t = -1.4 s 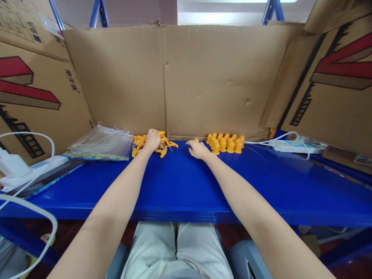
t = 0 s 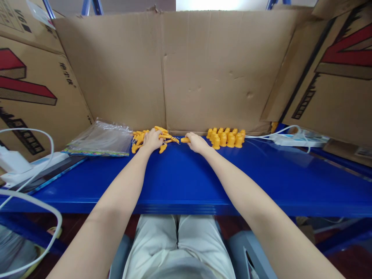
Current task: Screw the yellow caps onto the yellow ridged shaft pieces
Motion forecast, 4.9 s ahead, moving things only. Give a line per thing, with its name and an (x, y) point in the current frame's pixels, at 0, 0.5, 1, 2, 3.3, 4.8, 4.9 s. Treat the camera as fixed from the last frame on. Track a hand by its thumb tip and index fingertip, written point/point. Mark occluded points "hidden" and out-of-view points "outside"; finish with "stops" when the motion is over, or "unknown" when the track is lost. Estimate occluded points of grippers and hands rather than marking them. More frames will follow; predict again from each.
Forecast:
left hand: (161, 138)/(162, 134) (165, 140)/(167, 136) (166, 140)/(167, 137) (172, 146)/(173, 144) (172, 146)/(173, 144) (174, 144)/(173, 141) (173, 144)/(174, 141)
right hand: (189, 142)/(185, 140) (192, 145)/(187, 142) (187, 145)/(182, 142) (189, 141)/(192, 142) (190, 142)/(192, 142) (189, 136)/(191, 144) (190, 133)/(191, 146)

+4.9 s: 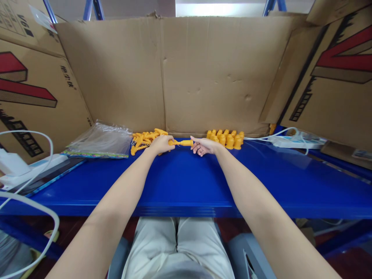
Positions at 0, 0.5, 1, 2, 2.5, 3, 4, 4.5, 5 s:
yellow bell-shaped cap: (188, 143) (186, 143) (186, 143) (186, 143) (186, 141) (199, 138) (204, 141) stops
yellow T-handled ridged shaft: (174, 143) (173, 143) (173, 143) (173, 143) (174, 142) (196, 132) (200, 137) stops
left hand: (173, 146)/(173, 143) (172, 146)/(172, 143) (175, 147)/(172, 143) (176, 147)/(172, 143) (176, 147)/(173, 141) (171, 143)/(172, 135) (171, 145)/(175, 143) (172, 144)/(175, 143) (165, 127)/(165, 127)
right hand: (190, 135)/(191, 148) (189, 136)/(189, 148) (191, 143)/(189, 141) (189, 142)/(188, 143) (190, 142)/(189, 140) (203, 143)/(196, 137) (204, 142)/(202, 138) (213, 136)/(215, 135) (200, 152)/(197, 147)

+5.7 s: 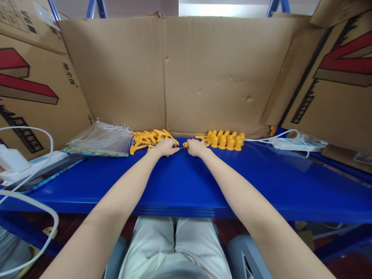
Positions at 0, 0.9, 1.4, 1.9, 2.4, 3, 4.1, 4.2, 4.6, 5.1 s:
yellow bell-shaped cap: (186, 145) (191, 144) (190, 142) (187, 135) (190, 130) (191, 141) (188, 143) stops
yellow T-handled ridged shaft: (174, 146) (175, 143) (176, 142) (176, 135) (176, 130) (174, 142) stops
left hand: (179, 148)/(175, 149) (175, 145)/(174, 145) (175, 144)/(175, 144) (174, 135)/(173, 136) (171, 133)/(175, 130) (171, 145)/(173, 141) (171, 146)/(173, 143) stops
right hand: (188, 148)/(187, 145) (196, 146)/(191, 143) (196, 145)/(191, 142) (190, 139)/(186, 134) (192, 135)/(185, 127) (191, 145)/(187, 134) (190, 144)/(191, 144) (190, 141)/(190, 145) (192, 134)/(190, 151) (188, 141)/(188, 144)

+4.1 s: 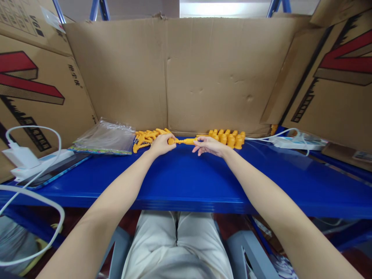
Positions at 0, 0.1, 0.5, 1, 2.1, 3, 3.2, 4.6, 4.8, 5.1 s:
yellow bell-shaped cap: (190, 141) (190, 141) (191, 142) (188, 142) (188, 143) (193, 134) (194, 130) (208, 142) stops
yellow T-handled ridged shaft: (175, 141) (175, 141) (175, 142) (174, 143) (174, 143) (180, 131) (184, 127) (195, 136) stops
left hand: (174, 145)/(175, 141) (174, 145)/(175, 141) (174, 145)/(175, 142) (176, 146)/(174, 141) (178, 146)/(174, 142) (178, 144)/(178, 131) (179, 146)/(181, 141) (182, 150)/(183, 151) stops
right hand: (192, 142)/(193, 142) (192, 139)/(192, 143) (194, 133)/(192, 150) (190, 139)/(190, 142) (190, 138)/(189, 145) (194, 130)/(194, 133) (192, 131)/(194, 130) (212, 128)/(211, 127) (225, 123)/(226, 121) (215, 138)/(214, 135)

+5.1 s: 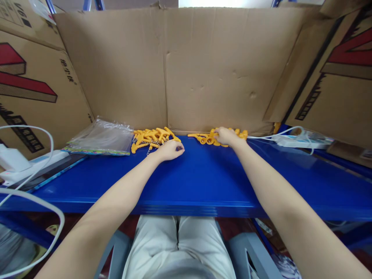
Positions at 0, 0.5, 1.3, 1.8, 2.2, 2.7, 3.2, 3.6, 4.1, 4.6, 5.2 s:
yellow bell-shaped cap: (216, 136) (207, 148) (193, 143) (191, 144) (192, 143) (193, 145) (193, 145) (194, 145) (195, 143) (193, 143) (191, 142)
yellow T-handled ridged shaft: hidden hidden hidden (177, 136) (174, 137) (170, 139) (173, 142) (175, 141) stops
left hand: (182, 150)/(184, 152) (181, 148)/(183, 150) (176, 145)/(177, 140) (176, 138)/(175, 132) unknown
right hand: (216, 137)/(215, 133) (203, 149)/(205, 144) (187, 149)/(191, 147) (186, 150)/(189, 146) (186, 150)/(190, 147) (186, 149)/(191, 147) (198, 148)/(194, 144) (200, 147)/(196, 144) (201, 146)/(196, 141) (196, 147)/(192, 142) (191, 146)/(188, 136)

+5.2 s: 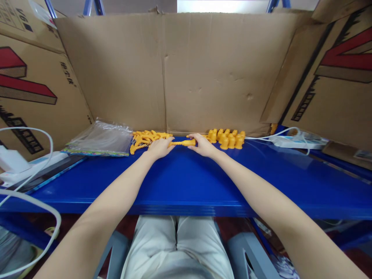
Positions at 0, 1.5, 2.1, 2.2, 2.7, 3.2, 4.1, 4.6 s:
left hand: (174, 146)/(174, 139) (172, 148)/(172, 144) stops
right hand: (189, 147)/(186, 137) (190, 135)/(192, 147) (189, 148)/(188, 140) (189, 147)/(189, 141) (188, 146)/(187, 142) (188, 141)/(188, 145) (185, 149)/(187, 141) (184, 146)/(186, 144)

